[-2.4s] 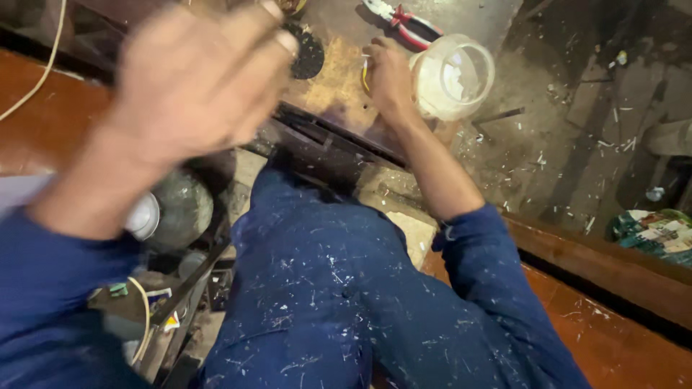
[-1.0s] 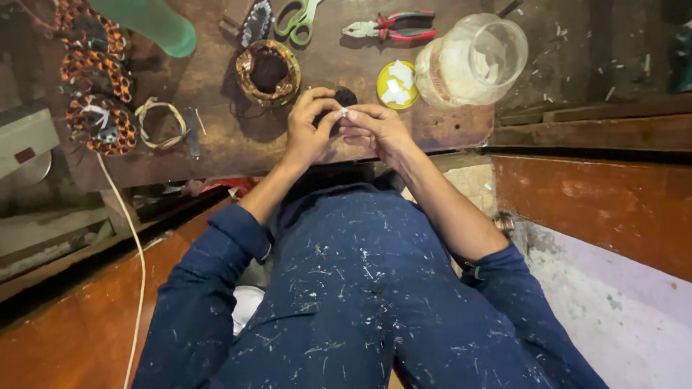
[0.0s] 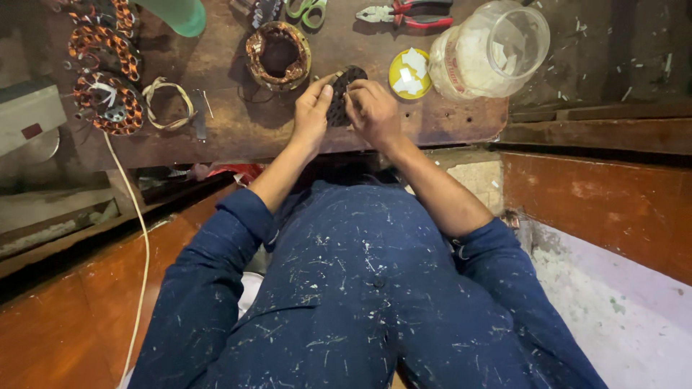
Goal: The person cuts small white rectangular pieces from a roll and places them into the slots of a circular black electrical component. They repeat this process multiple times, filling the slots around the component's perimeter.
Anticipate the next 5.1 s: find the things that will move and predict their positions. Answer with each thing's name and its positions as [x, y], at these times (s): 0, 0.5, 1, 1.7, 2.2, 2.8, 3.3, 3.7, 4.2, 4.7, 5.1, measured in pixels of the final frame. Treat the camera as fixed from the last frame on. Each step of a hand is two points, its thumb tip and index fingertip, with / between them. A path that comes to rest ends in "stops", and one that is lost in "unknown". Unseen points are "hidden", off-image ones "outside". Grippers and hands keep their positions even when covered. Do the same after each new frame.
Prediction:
round black slotted stator: [343, 95] [333, 102] [335, 100] [335, 115] stops
green-handled scissors: [310, 6] [310, 6] [310, 6] [310, 6] outside outside [348, 108] [372, 121] [377, 156] [391, 154] [408, 145]
small white paper piece: [344, 90] [340, 85] [342, 90] [346, 96] [309, 121] [289, 110] [345, 67] [365, 75] [379, 92] [356, 93] [362, 98]
left hand: [329, 87]/[338, 76] [331, 90]/[341, 79] [332, 92]/[342, 81] [339, 93]/[333, 87] [304, 122]/[304, 110] [288, 112]/[290, 108] [337, 72]/[338, 72] [361, 81]/[357, 79] [372, 92]/[369, 79] [349, 97]/[351, 81] [355, 105]/[358, 93]
right hand: [346, 98]/[351, 95] [343, 92]/[346, 90] [349, 92]/[354, 92] [355, 95]/[351, 87] [318, 11]/[333, 2] [350, 18]/[350, 4] [364, 134]/[348, 111] [373, 156]/[365, 114] [374, 163]/[360, 116] [350, 191]/[369, 118] [353, 192]/[380, 113]

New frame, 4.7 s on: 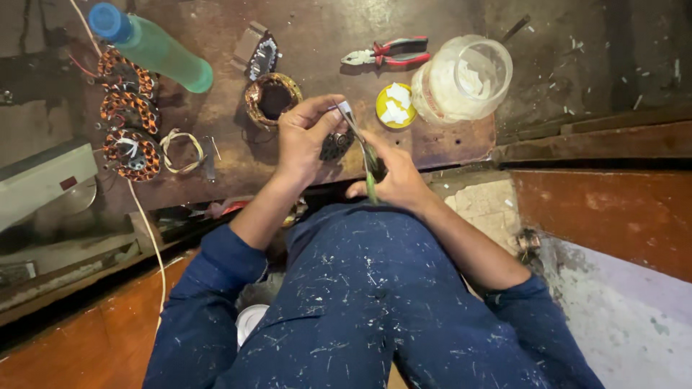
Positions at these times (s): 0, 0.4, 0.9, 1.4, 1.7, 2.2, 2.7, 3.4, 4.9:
round black slotted stator: [335, 145] [335, 145] [335, 145] [335, 145] [335, 145] [335, 145] [332, 130] stops
green-handled scissors: [364, 151] [373, 139] [375, 139] [387, 123] [358, 113] [342, 105] stops
small white paper piece: [345, 108] [349, 112] [349, 120] [342, 154] [342, 154] [340, 160] hidden hidden [333, 119]
left hand: [338, 112]/[339, 98] [343, 118]/[346, 108] [343, 120]/[345, 111] [339, 159]/[338, 152] [337, 161]/[335, 156] [341, 164]/[339, 158] [322, 118]/[327, 110] [325, 113]/[336, 106] [328, 114]/[337, 108]
right hand: [348, 196]/[359, 129] [350, 197]/[366, 122] [353, 192]/[369, 129] [388, 156]/[395, 123] [365, 152]/[363, 135] [350, 159]/[345, 157] [338, 131]/[340, 127] [333, 119]/[337, 117] [337, 125]/[336, 116]

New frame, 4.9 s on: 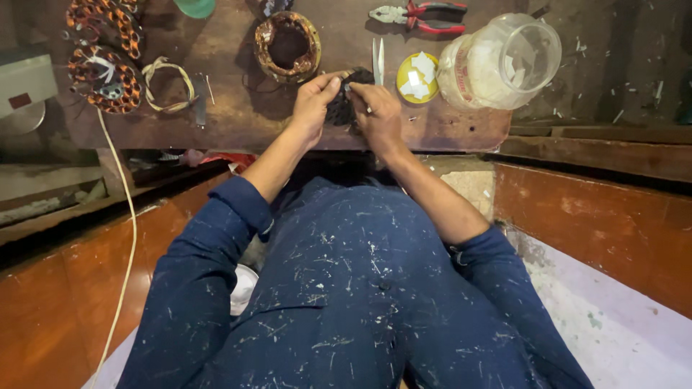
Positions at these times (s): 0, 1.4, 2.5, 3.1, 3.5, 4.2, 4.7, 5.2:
round black slotted stator: [346, 97] [347, 102] [339, 103] [332, 113] [335, 110] [348, 112] [344, 97] [349, 97]
left hand: [338, 80]/[349, 75] [345, 92]/[338, 79] [336, 95]/[327, 86] [325, 103]/[319, 93] [332, 98]/[326, 87] [345, 130]/[344, 100] [333, 74]/[346, 74] [335, 75]/[348, 77]
right hand: [350, 95]/[352, 84] [385, 89]/[386, 74] [338, 94]/[332, 74] [332, 105]/[326, 81] [334, 100]/[327, 79] [357, 122]/[362, 93] [358, 96]/[365, 80] [353, 90]/[356, 84]

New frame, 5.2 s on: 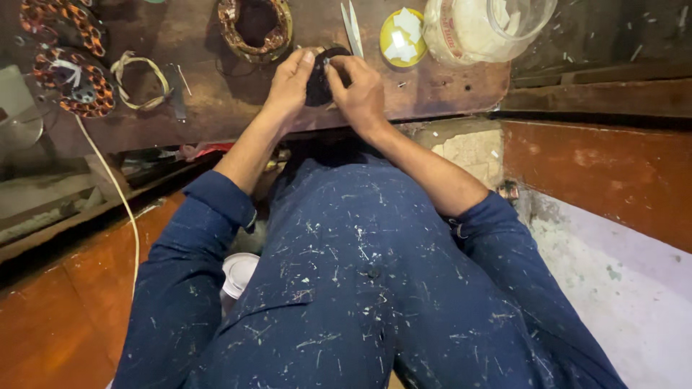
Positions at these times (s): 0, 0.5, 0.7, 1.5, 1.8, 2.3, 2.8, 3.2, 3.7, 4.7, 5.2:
round black slotted stator: [323, 76] [316, 82] [317, 93] [301, 94] [301, 94] [301, 94] [301, 94] [301, 94] [301, 94] [302, 92] [304, 85]
green-handled scissors: [355, 41] [355, 41] [355, 41] [345, 68] [348, 72] [353, 77] [339, 93] [342, 94] [346, 78] [335, 60] [335, 60]
small white paper piece: [327, 62] [315, 51] [310, 46] [290, 27] [296, 39] [308, 41] [309, 43] [307, 46] [312, 52] [313, 77] hidden
left hand: [309, 53]/[325, 54] [303, 59]/[316, 59] [305, 70]/[312, 62] [286, 31]/[286, 6] [294, 40]/[295, 26] [304, 43]/[304, 33] [302, 46]/[303, 37] [300, 48]/[301, 41] [307, 55]/[307, 45] [285, 73]/[288, 71] [290, 73]/[301, 61]
right hand: [328, 68]/[331, 60] [324, 73]/[331, 66] [324, 71]/[332, 64] [353, 102]/[364, 74] [355, 98]/[362, 83] [343, 101]/[352, 66] [320, 128]/[330, 60] [319, 131]/[329, 62] [346, 114]/[344, 67] [317, 85]/[320, 79] [309, 79]/[312, 74]

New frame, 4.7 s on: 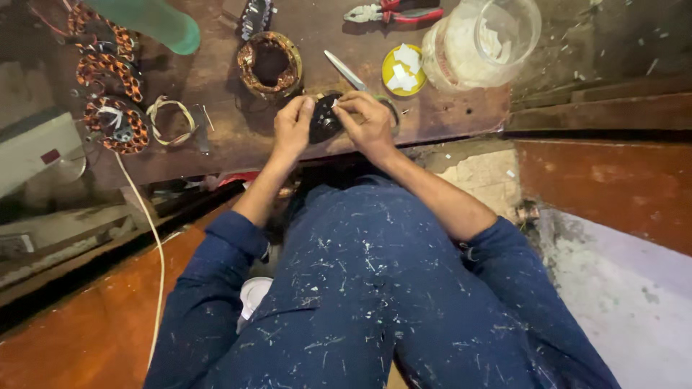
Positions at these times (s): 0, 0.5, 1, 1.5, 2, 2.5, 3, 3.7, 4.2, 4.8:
green-handled scissors: [359, 85] [359, 85] [359, 85] [359, 85] [359, 85] [359, 85] [359, 85] [359, 85] [353, 97] [343, 127]
small white paper piece: hidden hidden hidden hidden hidden hidden hidden [338, 93] [315, 81] [323, 86]
left hand: [310, 101]/[313, 99] [314, 101]/[325, 90] [315, 101]/[326, 89] [317, 102]/[328, 91] [314, 101]/[325, 95] [314, 97]/[318, 95] [335, 93]/[330, 74] [338, 88]/[341, 78] [315, 83]/[315, 72] [320, 88]/[320, 79]
right hand: [338, 109]/[341, 104] [331, 105]/[334, 100] [329, 99]/[335, 97] [334, 106]/[333, 95] [378, 75]/[379, 58] [394, 63]/[396, 55] [394, 66]/[395, 60] [355, 93]/[352, 79] [366, 122]/[368, 103] [334, 157]/[339, 101]

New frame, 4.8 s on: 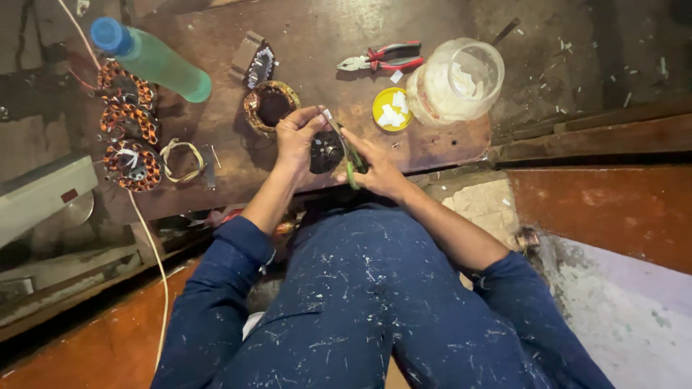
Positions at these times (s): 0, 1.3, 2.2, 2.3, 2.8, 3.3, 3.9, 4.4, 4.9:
green-handled scissors: [346, 149] [355, 133] [361, 143] [361, 143] [349, 124] [355, 125] [364, 144] [348, 141] [347, 138]
small white paper piece: [327, 115] [329, 108] [333, 98] stops
small white paper piece: hidden hidden hidden [355, 119] [324, 103] [326, 105] [328, 105] [333, 106] [334, 110]
left hand: [323, 117]/[323, 109] [323, 111]/[323, 101] [346, 133]/[343, 115] [346, 133]/[345, 116] [325, 110]/[325, 99] [322, 108]/[324, 98] [326, 106]/[325, 97] [327, 110]/[327, 102] [328, 113]/[328, 106]
right hand: [338, 179]/[341, 127] [368, 143]/[369, 128] [379, 121]/[380, 111] [365, 122]/[363, 114] [364, 150]/[362, 139] [355, 154]/[368, 130] [361, 168]/[361, 143] [334, 172]/[343, 125] [335, 173]/[341, 126]

